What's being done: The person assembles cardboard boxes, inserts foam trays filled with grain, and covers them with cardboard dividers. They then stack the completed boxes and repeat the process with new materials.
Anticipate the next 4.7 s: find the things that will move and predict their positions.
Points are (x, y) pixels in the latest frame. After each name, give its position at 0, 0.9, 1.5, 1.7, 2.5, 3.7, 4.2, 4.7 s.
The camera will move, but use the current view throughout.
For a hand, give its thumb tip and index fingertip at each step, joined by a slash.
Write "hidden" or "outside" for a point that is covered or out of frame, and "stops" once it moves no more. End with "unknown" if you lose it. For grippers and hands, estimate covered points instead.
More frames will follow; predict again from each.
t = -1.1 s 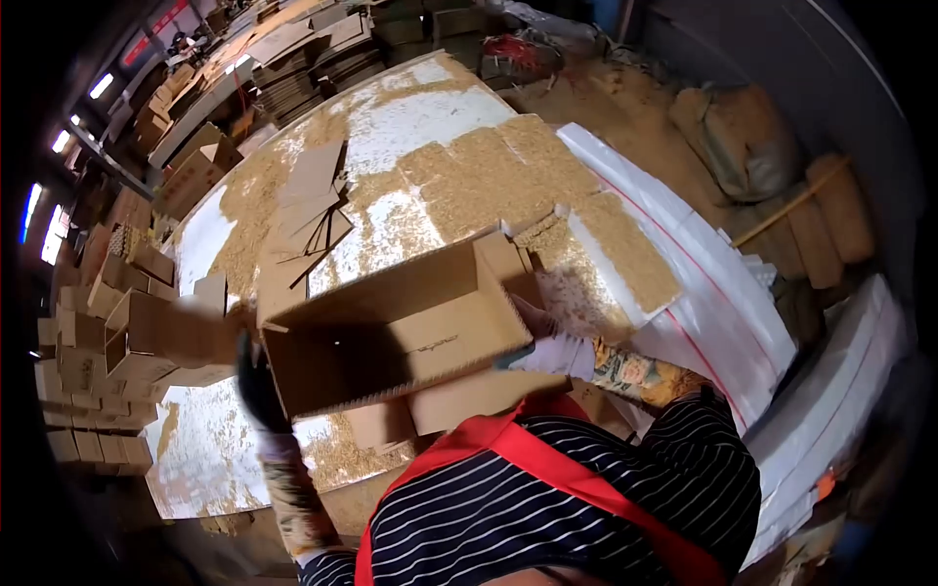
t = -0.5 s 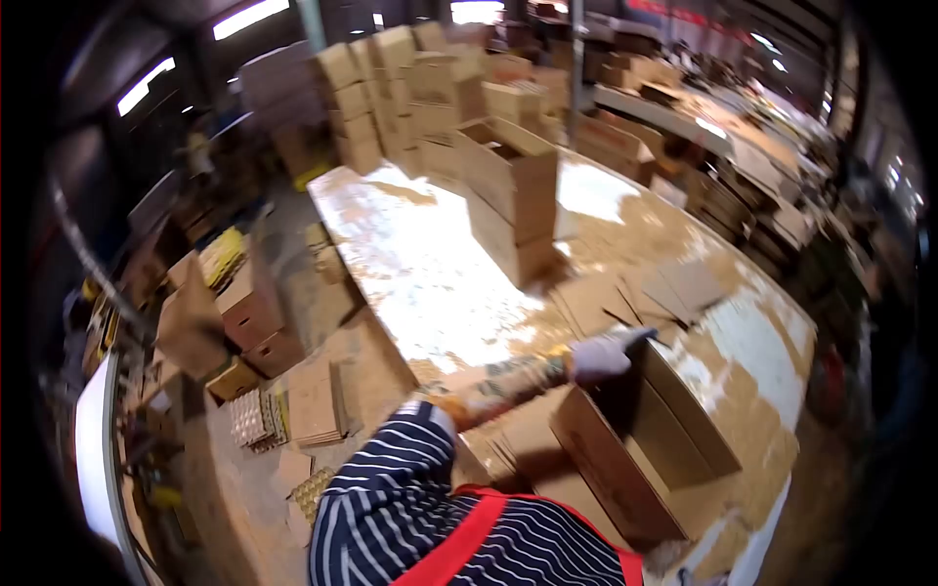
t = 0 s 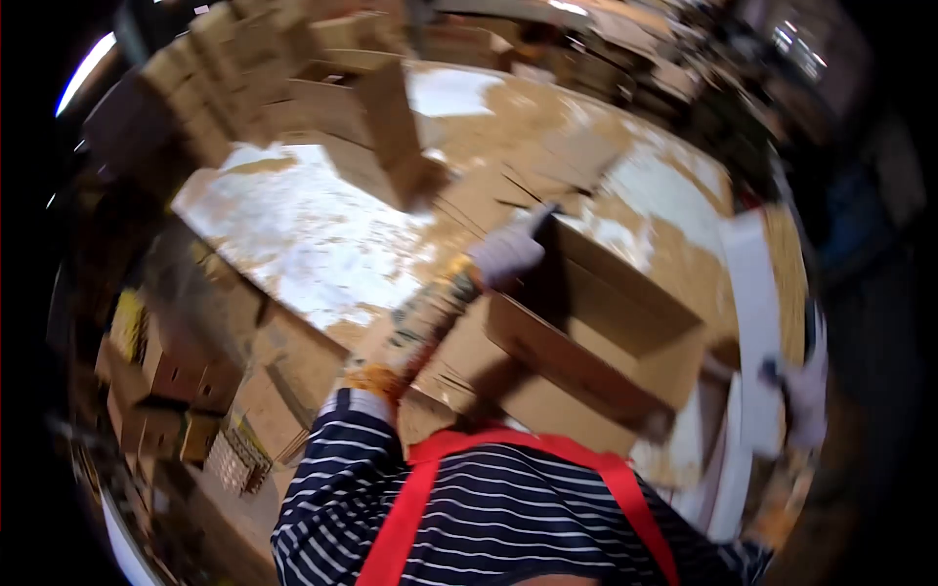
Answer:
open cardboard box: (594, 334) (576, 343) (578, 334) (601, 325) (612, 326) (577, 319) (591, 311) (591, 311)
foam tray filled with grain: (769, 315) (590, 309) (606, 344) (627, 338) (632, 320) hidden hidden hidden
foam tray filled with grain: (762, 331) (762, 331) (762, 331) (747, 313) (717, 387) (578, 281) (582, 307) (585, 313)
left hand: (536, 242)/(549, 203) (548, 244)/(549, 219) (540, 325)/(549, 299) (567, 319)/(575, 287) (568, 290)/(590, 263) (526, 221)/(534, 203) (521, 200)/(518, 197) (531, 191)/(524, 185)
right hand: (770, 365)/(799, 301) (607, 379)/(615, 289) (650, 315)/(650, 281) (739, 310)/(751, 307) (743, 344)/(766, 351) (614, 348)/(591, 270) (592, 351)/(574, 290) (587, 346)/(576, 285)

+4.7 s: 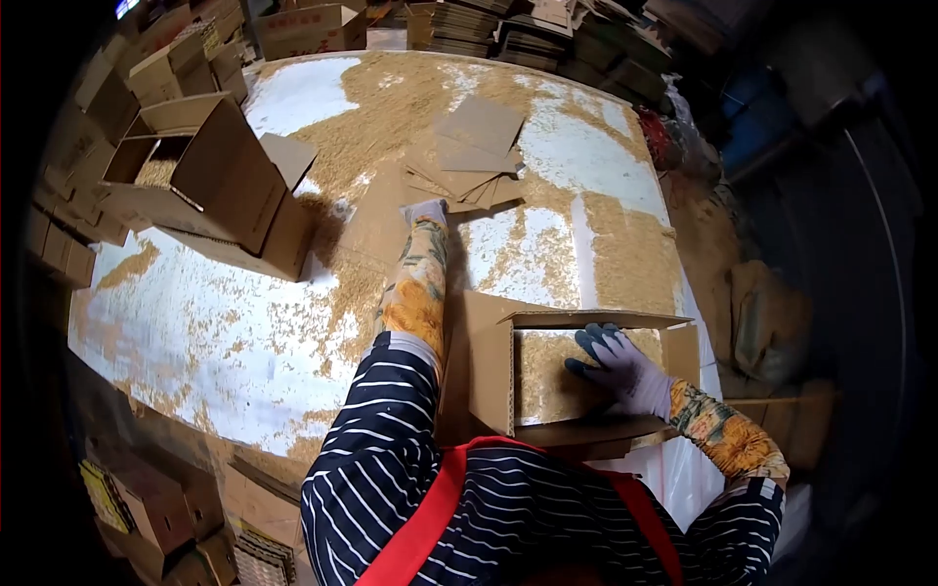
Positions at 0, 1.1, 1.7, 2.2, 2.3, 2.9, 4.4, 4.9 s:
open cardboard box: (586, 375) (605, 384) (601, 395) (603, 402) (610, 402) (608, 392) (620, 380) (629, 405)
flat cardboard divider: (393, 212) (705, 370) (641, 389) (611, 375) (612, 405) (608, 377) (646, 337) (661, 378)
left hand: (443, 206)/(430, 199) (538, 421)/(528, 366) (520, 430)/(518, 381) (523, 449)/(524, 395) (531, 444)/(538, 389) (554, 428)/(564, 367) (583, 354)/(597, 333) (587, 398)/(616, 385)
right hand: (598, 417)/(569, 360) (767, 384)/(770, 369) (708, 400)/(715, 391) (673, 386)/(679, 374) (672, 413)/(679, 402) (670, 391)/(670, 373) (685, 346)/(688, 327) (693, 381)/(699, 357)

